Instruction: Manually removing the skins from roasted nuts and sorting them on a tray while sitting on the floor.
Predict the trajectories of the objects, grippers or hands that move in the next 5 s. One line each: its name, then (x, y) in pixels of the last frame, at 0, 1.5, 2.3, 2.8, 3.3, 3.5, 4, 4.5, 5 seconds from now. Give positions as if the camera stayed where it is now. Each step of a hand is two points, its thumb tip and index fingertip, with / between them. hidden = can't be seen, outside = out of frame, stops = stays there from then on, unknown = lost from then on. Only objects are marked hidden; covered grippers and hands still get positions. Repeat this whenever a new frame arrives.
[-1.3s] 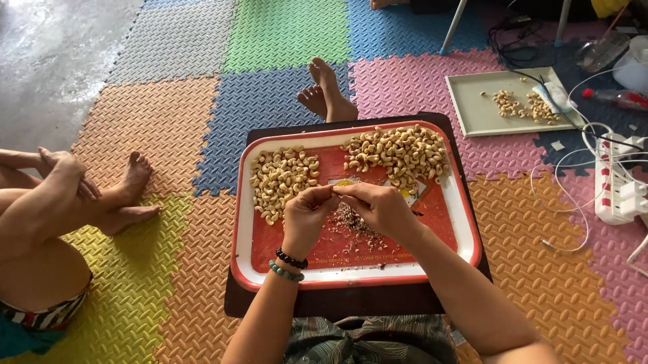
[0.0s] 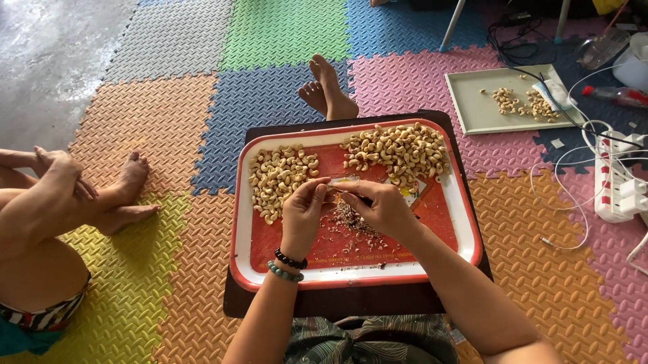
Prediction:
small black-handled peeling knife: (364, 200) (367, 201) (365, 200) (416, 209) (402, 164) (399, 161) (425, 187) (368, 189) (371, 190)
left hand: (321, 186)/(328, 178) (327, 186)/(337, 183) (324, 185)/(335, 182) (324, 186)/(335, 184) (314, 180)/(325, 185) (311, 179)/(321, 181) (336, 189)/(336, 185) (338, 192)/(343, 181) (333, 189)/(335, 179)
right hand: (343, 196)/(334, 189) (346, 200)/(338, 190) (343, 201)/(334, 188) (347, 197)/(335, 191) (386, 156)/(386, 135) (383, 156)/(385, 132) (367, 167)/(355, 145) (346, 197)/(347, 158) (348, 188)/(341, 169)

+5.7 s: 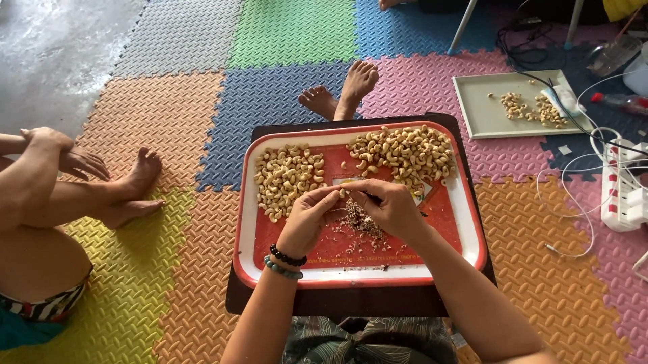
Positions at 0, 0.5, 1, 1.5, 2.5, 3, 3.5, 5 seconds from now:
small black-handled peeling knife: (373, 198) (376, 196) (382, 187) (367, 200) (372, 198) (393, 179) hidden (363, 199)
cashew nut: (343, 164) (343, 164) (343, 164) (343, 164) (343, 164) (343, 164) (340, 163) (335, 186)
left hand: (334, 194)/(341, 187) (335, 195)/(342, 186) (343, 195)/(340, 182) (344, 198)/(336, 183) (342, 196)/(337, 185) (348, 209)/(353, 201) (323, 193)/(326, 181) (332, 190)/(331, 176)
right hand: (352, 194)/(343, 187) (354, 192)/(346, 184) (361, 183)/(352, 171) (347, 197)/(337, 187) (352, 193)/(343, 186) (375, 176)/(367, 156) (346, 163)/(333, 142) (343, 194)/(333, 184)

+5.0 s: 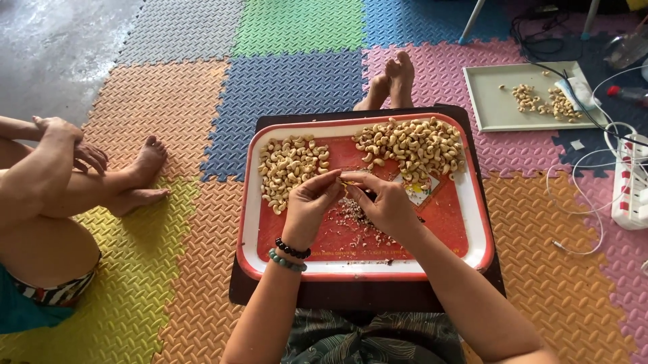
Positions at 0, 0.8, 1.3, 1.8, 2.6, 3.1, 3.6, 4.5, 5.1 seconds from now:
small black-handled peeling knife: (370, 194) (370, 196) (371, 195) (423, 209) (407, 159) (389, 168) (374, 188) (369, 197) (370, 192)
cashew nut: hidden hidden hidden hidden (390, 155) (362, 170) (340, 179) stops
left hand: (338, 184)/(337, 170) (336, 186)/(338, 171) (337, 186)/(338, 173) (336, 184)/(339, 171) (317, 175)/(311, 157) (347, 188)/(346, 170) (335, 182)/(339, 173) stops
right hand: (350, 189)/(339, 179) (348, 189)/(341, 180) (350, 187)/(341, 180) (352, 185)/(344, 180) (395, 157)/(397, 127) (365, 174)/(371, 139) (353, 184)/(346, 167) (347, 192)/(338, 180) (350, 191)/(341, 177)

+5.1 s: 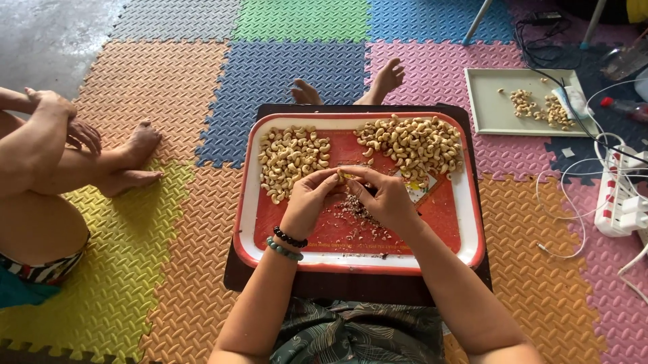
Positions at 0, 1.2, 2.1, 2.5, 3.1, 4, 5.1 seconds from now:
small black-handled peeling knife: (369, 186) (398, 165) (373, 170) (377, 181) stops
left hand: (333, 176)/(338, 168) (328, 165)/(333, 169) (348, 180)/(345, 163) (341, 175)/(343, 165) stops
right hand: (349, 183)/(341, 170) (380, 156)/(383, 132) (351, 174)/(358, 148) (359, 174)/(352, 161) (350, 180)/(343, 170) stops

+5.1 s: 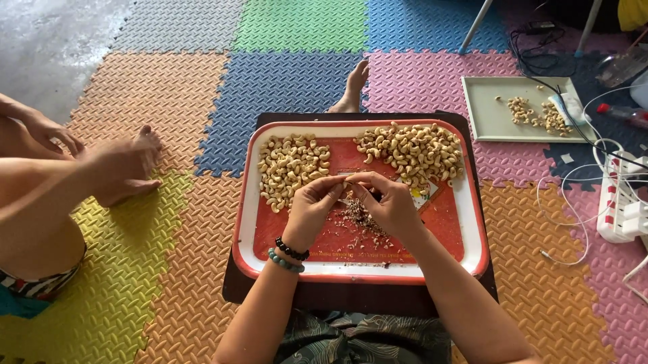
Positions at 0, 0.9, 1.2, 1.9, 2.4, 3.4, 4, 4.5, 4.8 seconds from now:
small black-handled peeling knife: (375, 193) (374, 193) (376, 193) (376, 191) (376, 192) (424, 163) (385, 183) (371, 195) (372, 196)
cashew nut: hidden hidden hidden hidden hidden hidden (359, 184) (345, 177) (346, 178)
left hand: (339, 187)/(343, 177) (333, 180)/(336, 173) (340, 187)/(336, 179) (344, 188)/(341, 186) (343, 187)/(341, 185) (328, 180)/(328, 176) (353, 191)/(355, 178) (341, 183)/(340, 176) (340, 185)/(341, 175)
right hand: (354, 186)/(349, 179) (353, 189)/(347, 178) (351, 188)/(347, 176) (354, 186)/(348, 178) (352, 188)/(347, 179) (410, 166)/(417, 132) (363, 193)/(368, 150) (352, 188)/(346, 171) (351, 189)/(346, 172)

